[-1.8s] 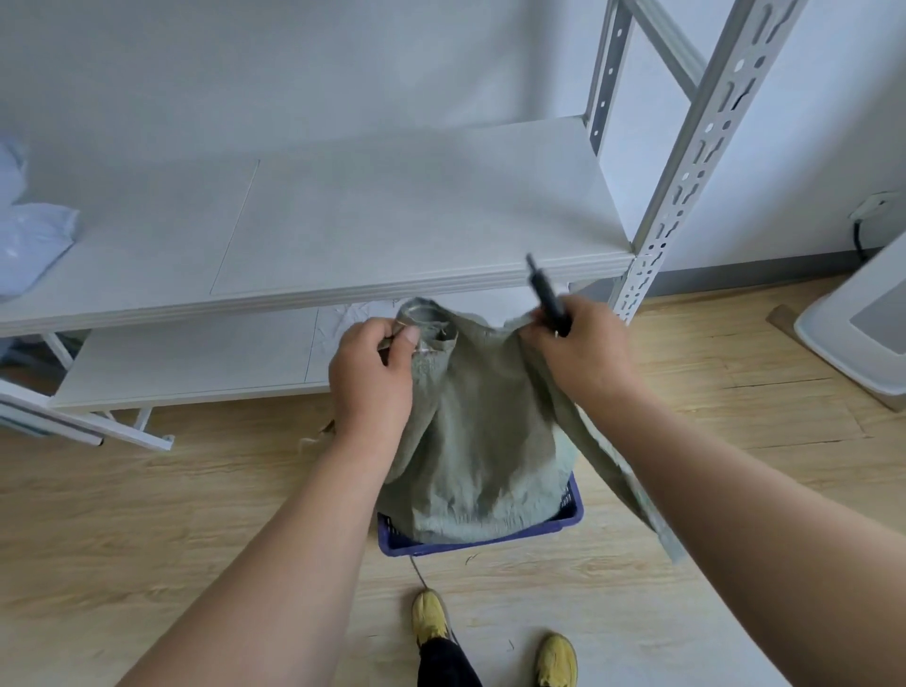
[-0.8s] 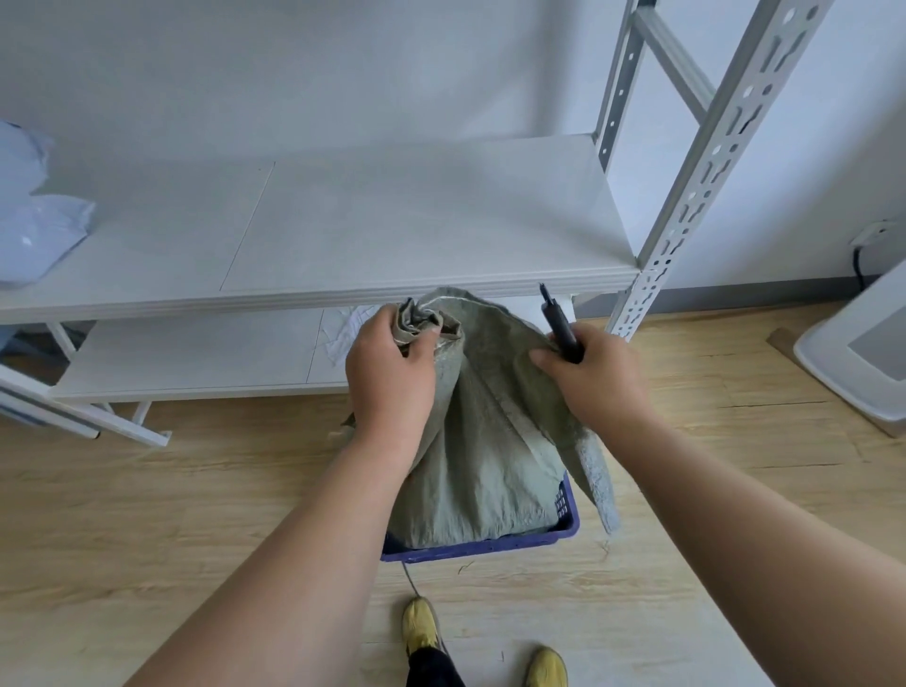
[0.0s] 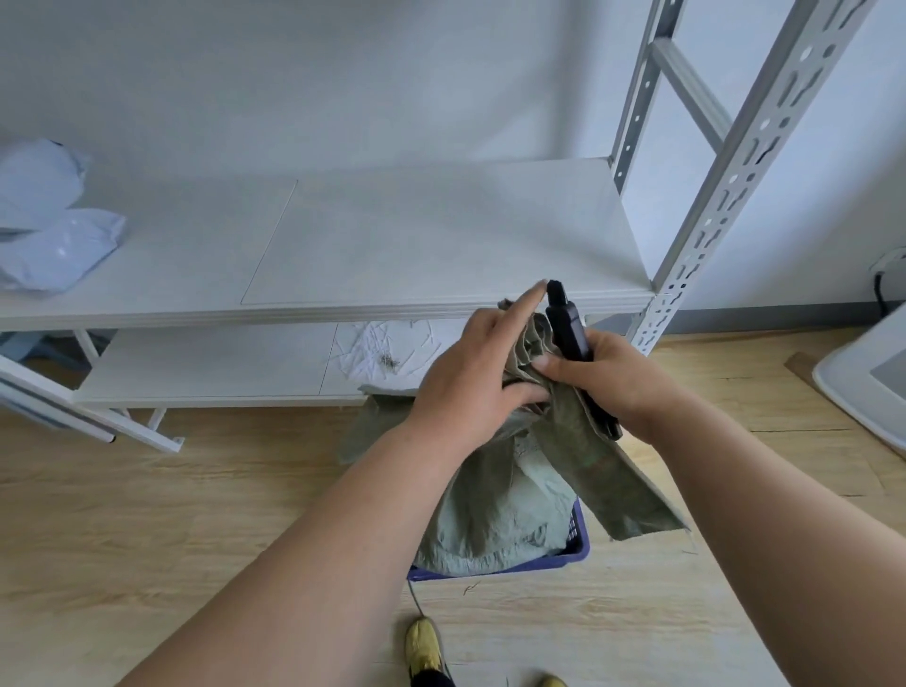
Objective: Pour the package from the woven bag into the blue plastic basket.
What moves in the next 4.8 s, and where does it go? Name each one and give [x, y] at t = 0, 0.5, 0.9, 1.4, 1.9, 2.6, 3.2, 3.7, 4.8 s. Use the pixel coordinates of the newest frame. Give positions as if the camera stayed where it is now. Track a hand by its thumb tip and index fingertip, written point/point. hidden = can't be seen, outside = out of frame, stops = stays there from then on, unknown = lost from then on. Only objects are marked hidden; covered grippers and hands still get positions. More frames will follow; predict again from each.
green woven sack: [510, 467] [515, 442] [523, 448] [524, 437] [501, 424] [506, 421] [514, 442] [492, 468] [436, 410]
black utility knife: [576, 351] [633, 327] [619, 325] [620, 352] [574, 324] [573, 328] [582, 324] [584, 337] [499, 333]
left hand: [547, 386]/[541, 284] [493, 299]/[480, 290] [482, 307]/[468, 301] [520, 415]/[484, 326] [474, 331]/[473, 342] [497, 287]/[494, 297] [530, 266]/[525, 257] [497, 369]/[492, 347] [424, 372]/[424, 389]
right hand: [531, 363]/[534, 367] [590, 347]/[599, 342] [583, 331]/[592, 332] [571, 336]/[595, 352] [526, 325]/[565, 282] [514, 310]/[527, 285] [511, 310]/[538, 287] [547, 341]/[541, 323] [436, 316]/[456, 298]

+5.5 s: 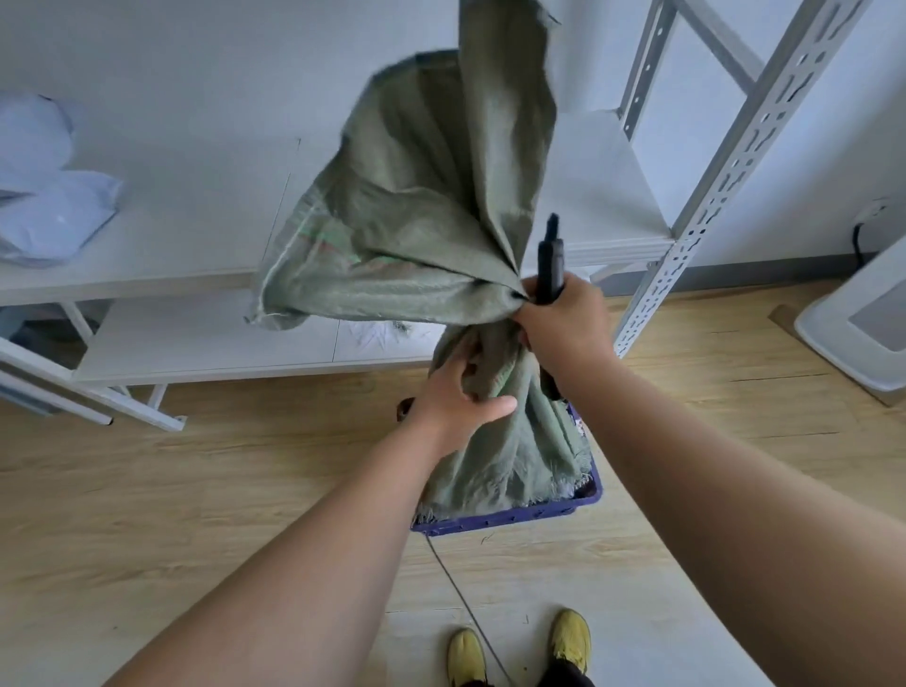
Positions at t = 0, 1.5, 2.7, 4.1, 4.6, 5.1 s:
green woven sack: [460, 269] [481, 338] [491, 276] [473, 253] [476, 239] [498, 226]
black utility knife: [551, 290] [551, 287] [563, 285] [546, 224] [556, 204] [556, 266]
left hand: [522, 395]/[487, 353] [485, 312]/[468, 290] [500, 282]/[496, 276] [461, 220]/[454, 206] [466, 194]/[462, 178] [491, 181]/[480, 160]
right hand: [522, 313]/[517, 299] [514, 284]/[527, 302] [520, 285]/[539, 288] [503, 219]/[510, 218] [508, 196]/[520, 199] [516, 253]/[525, 256]

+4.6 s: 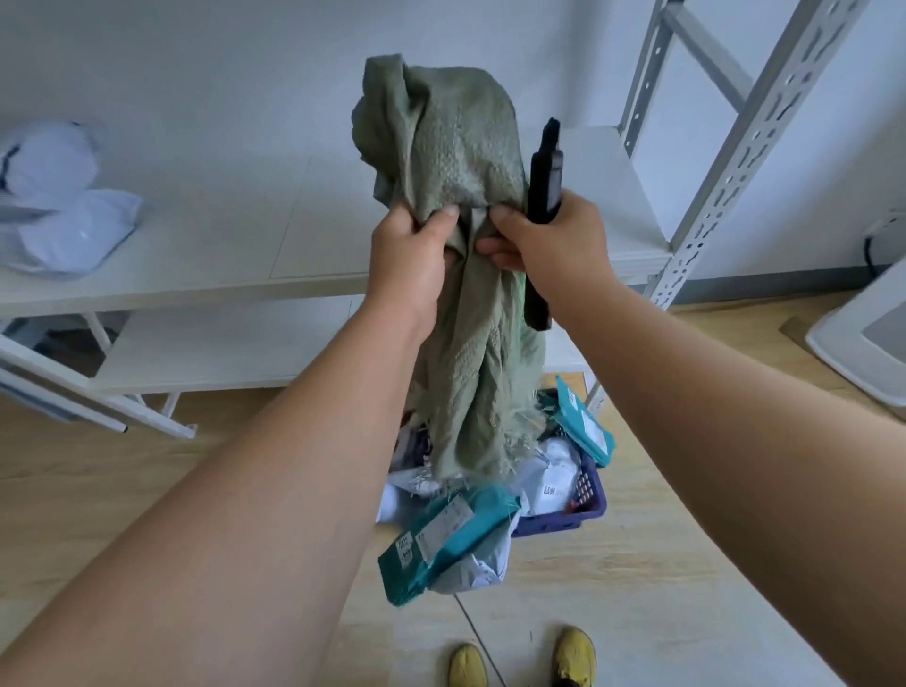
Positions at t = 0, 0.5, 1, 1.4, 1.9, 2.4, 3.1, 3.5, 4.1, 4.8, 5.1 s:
green woven sack: [467, 255] [489, 243] [478, 189] [467, 222] [434, 234] [427, 223] [441, 249] [437, 292] [403, 257] [404, 264] [373, 276]
black utility knife: [542, 222] [545, 281] [563, 189] [568, 192] [556, 220] [558, 304] [531, 204] [519, 252] [532, 275] [524, 269] [494, 250]
left hand: [457, 213]/[454, 198] [480, 201]/[471, 180] [458, 138]/[451, 127] [486, 231]/[442, 215] [470, 272]/[447, 258] [515, 250]/[477, 253] [479, 270]/[477, 269] [497, 301]/[478, 287] [471, 234]/[462, 232] [438, 243]/[423, 233] [394, 222]/[365, 224]
right hand: [497, 215]/[508, 217] [506, 268]/[515, 270] [518, 188]/[529, 180] [529, 202]/[532, 198] [492, 211]/[521, 195] [517, 304]/[528, 298] [494, 217]/[507, 220] [476, 258]/[496, 259] [492, 277]/[507, 275] [469, 259]/[504, 266] [433, 247]/[460, 247]

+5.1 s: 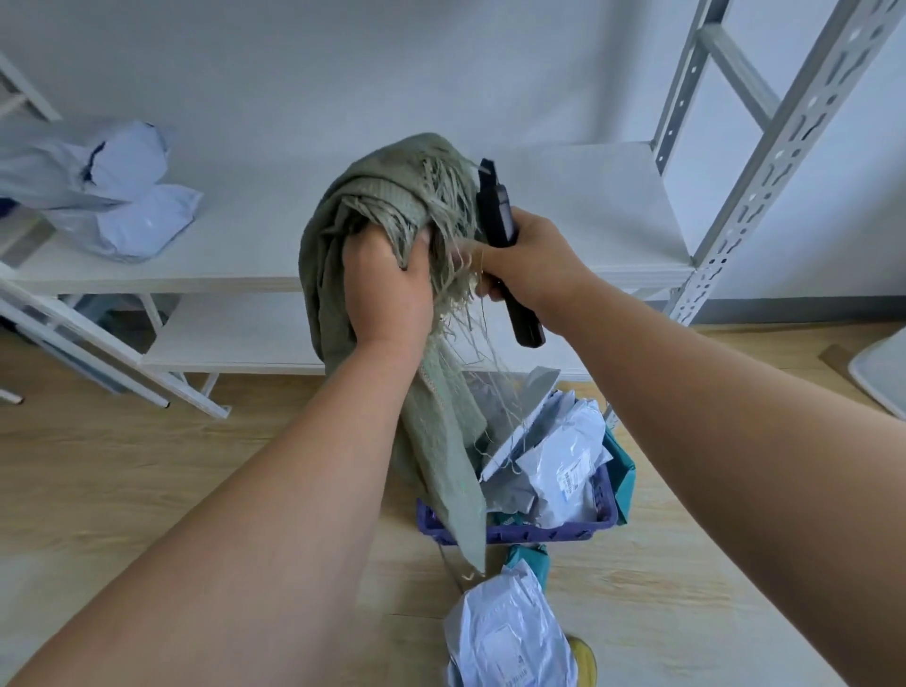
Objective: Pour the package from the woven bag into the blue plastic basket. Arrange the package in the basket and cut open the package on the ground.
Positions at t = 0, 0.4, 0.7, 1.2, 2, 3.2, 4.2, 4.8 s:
green woven sack: [396, 269] [354, 353] [276, 397] [126, 415] [258, 500] [347, 528] stops
black utility knife: [505, 249] [397, 334] [276, 359] [86, 391] [322, 425] [557, 449] [522, 455] [534, 460]
gray package with red writing: hidden hidden hidden hidden hidden [519, 460] [491, 489] [493, 511]
left hand: [416, 220]/[392, 221] [309, 317]/[286, 314] [180, 342]/[155, 333] outside [231, 514]/[201, 497] [509, 494]/[520, 455] [502, 485]/[489, 449] [483, 454]/[479, 442]
right hand: [450, 244]/[474, 245] [353, 334]/[375, 333] [221, 365]/[243, 359] [19, 405]/[39, 397] [296, 449]/[300, 428] [548, 457]/[546, 443] [518, 460]/[515, 453] [528, 473]/[526, 461]

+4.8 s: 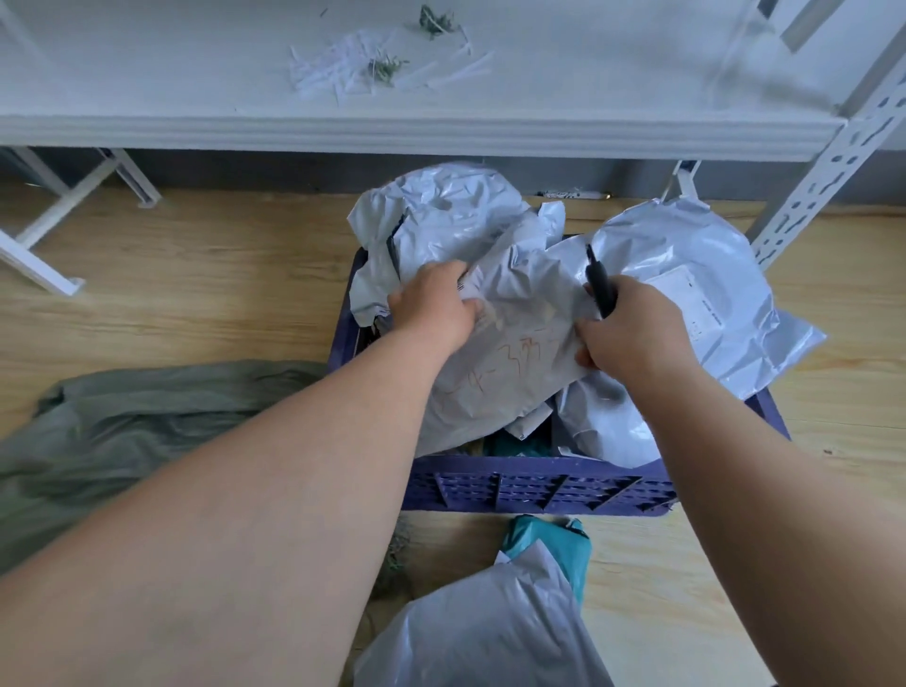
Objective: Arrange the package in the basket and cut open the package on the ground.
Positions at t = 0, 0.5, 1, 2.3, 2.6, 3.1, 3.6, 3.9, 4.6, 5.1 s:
black utility knife: [604, 292] [597, 296] [557, 245] [467, 241] [496, 312] [529, 244] [725, 271] [719, 333] [765, 413] [786, 404]
flat teal package: [754, 363] [754, 363] [754, 363] [754, 363] [754, 363] [754, 363] [754, 363] [754, 363] [736, 368] [745, 363]
crumpled gray package with black tear: [432, 227] [432, 227] [436, 219] [255, 204] [319, 207] [440, 294] [403, 299] stops
gray package with red writing: [503, 340] [495, 360] [438, 358] [373, 270] [395, 326] [467, 356] [467, 356] hidden hidden hidden
glossy gray package with label: [687, 312] [687, 312] [687, 312] [687, 312] [687, 312] [687, 312] [636, 347] [597, 345] [585, 321] [607, 319]
left hand: [477, 291]/[469, 271] [492, 243]/[488, 240] [440, 283]/[410, 237] [232, 219]/[204, 178] [287, 201]/[267, 160] [457, 289]/[444, 249] [692, 328]/[700, 255] [631, 368]/[635, 323] [786, 396]/[767, 369] [785, 395]/[769, 368]
right hand: [587, 323]/[580, 300] [593, 331]/[583, 312] [559, 260]/[558, 199] [486, 269]/[485, 251] [468, 308]/[470, 292] [517, 267]/[510, 231] [724, 302]/[719, 265] [690, 321]/[679, 287] [746, 399]/[740, 385] [772, 386]/[770, 392]

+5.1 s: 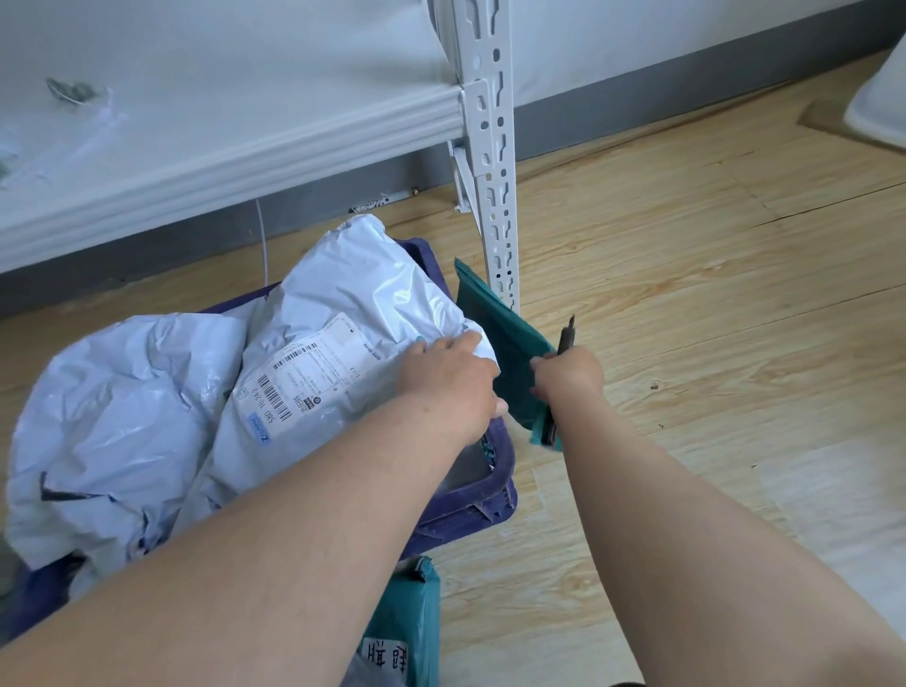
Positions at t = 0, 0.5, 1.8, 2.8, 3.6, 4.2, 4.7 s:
black utility knife: [559, 375] [357, 247] [200, 472] [171, 567] [238, 331] [152, 448] [219, 667]
flat teal package: [512, 347] [358, 312] [73, 509] [44, 682] stops
glossy gray package with label: [340, 361] [80, 546] stops
large gray package with label: [335, 683] [335, 683] [335, 683] outside outside outside outside
left hand: [505, 391]/[501, 360] [359, 205]/[393, 245] [187, 532]/[179, 474] outside outside [97, 527]/[105, 512] outside
right hand: [539, 363]/[547, 366] [308, 282]/[282, 265] [150, 486]/[160, 484] [94, 610]/[132, 598] [196, 331]/[213, 308] [151, 472]/[150, 450] outside

